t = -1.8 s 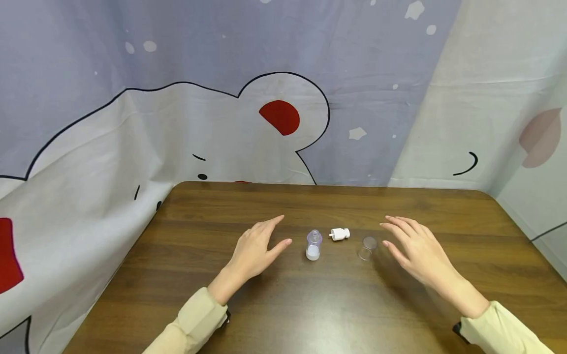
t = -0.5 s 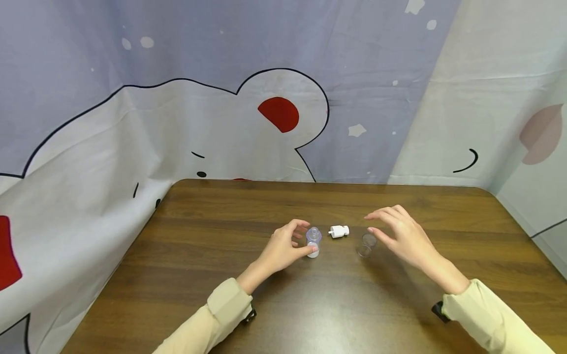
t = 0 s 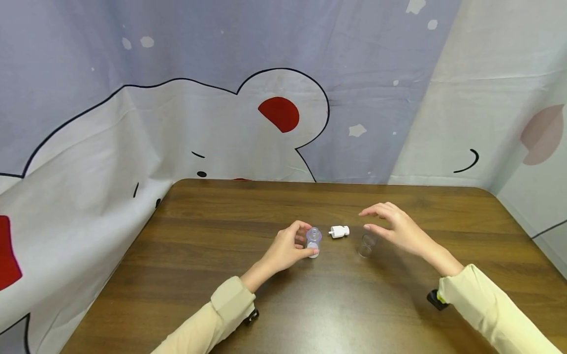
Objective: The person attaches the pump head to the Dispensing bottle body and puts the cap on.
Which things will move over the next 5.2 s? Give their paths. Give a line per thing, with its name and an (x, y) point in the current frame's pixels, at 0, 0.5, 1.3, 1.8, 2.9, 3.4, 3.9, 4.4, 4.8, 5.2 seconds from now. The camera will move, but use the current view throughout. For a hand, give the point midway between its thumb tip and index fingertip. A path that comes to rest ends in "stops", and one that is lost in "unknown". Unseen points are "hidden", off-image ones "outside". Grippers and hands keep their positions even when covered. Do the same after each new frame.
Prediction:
right hand: (361, 221) (355, 216) (344, 215) (338, 219) (335, 230) (336, 232) (336, 229) stops

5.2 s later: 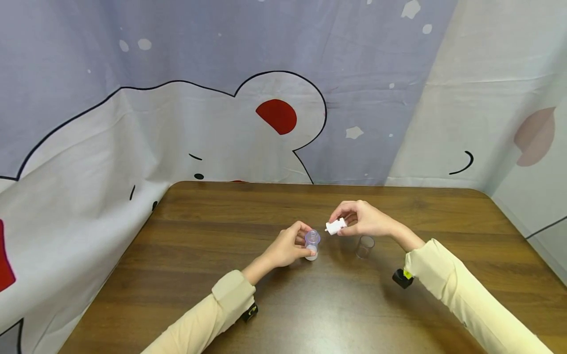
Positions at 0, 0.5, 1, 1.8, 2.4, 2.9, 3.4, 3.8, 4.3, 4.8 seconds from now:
white pump head: (336, 226) (332, 224) (325, 224) (318, 225) (315, 227) stops
right hand: (332, 227) (328, 225) (322, 225) (316, 226) (313, 228) (312, 229) (312, 230) (310, 230) stops

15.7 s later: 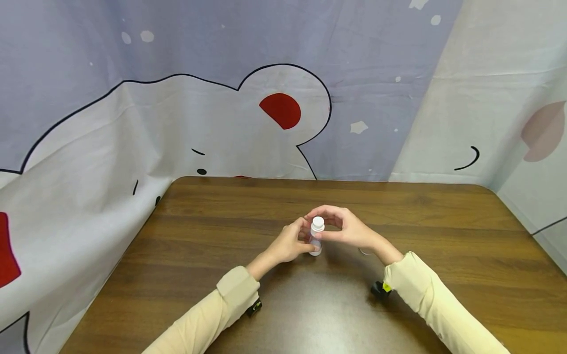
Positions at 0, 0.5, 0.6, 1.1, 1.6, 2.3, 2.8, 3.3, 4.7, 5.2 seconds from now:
right hand: (311, 225) (310, 226) (310, 226) (310, 227) (311, 226) (311, 226) (310, 226) (310, 226) (335, 220) (360, 222)

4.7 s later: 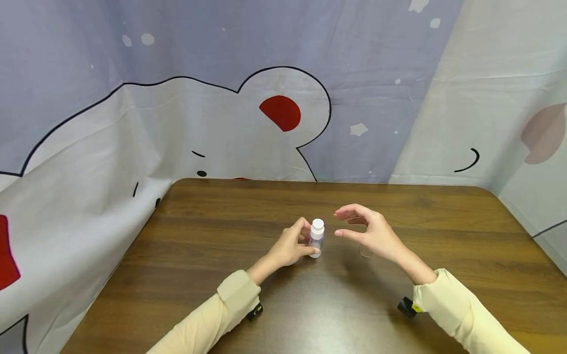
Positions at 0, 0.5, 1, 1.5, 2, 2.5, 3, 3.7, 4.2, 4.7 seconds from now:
clear plastic cap: (366, 252) (366, 252) (366, 252) (366, 252) (366, 252) (370, 244) (371, 244) (371, 243) (365, 243) (359, 240)
right hand: (335, 222) (360, 224) (371, 230) (367, 234) (365, 237) (364, 240) (365, 241) (364, 240) (358, 238) (350, 235)

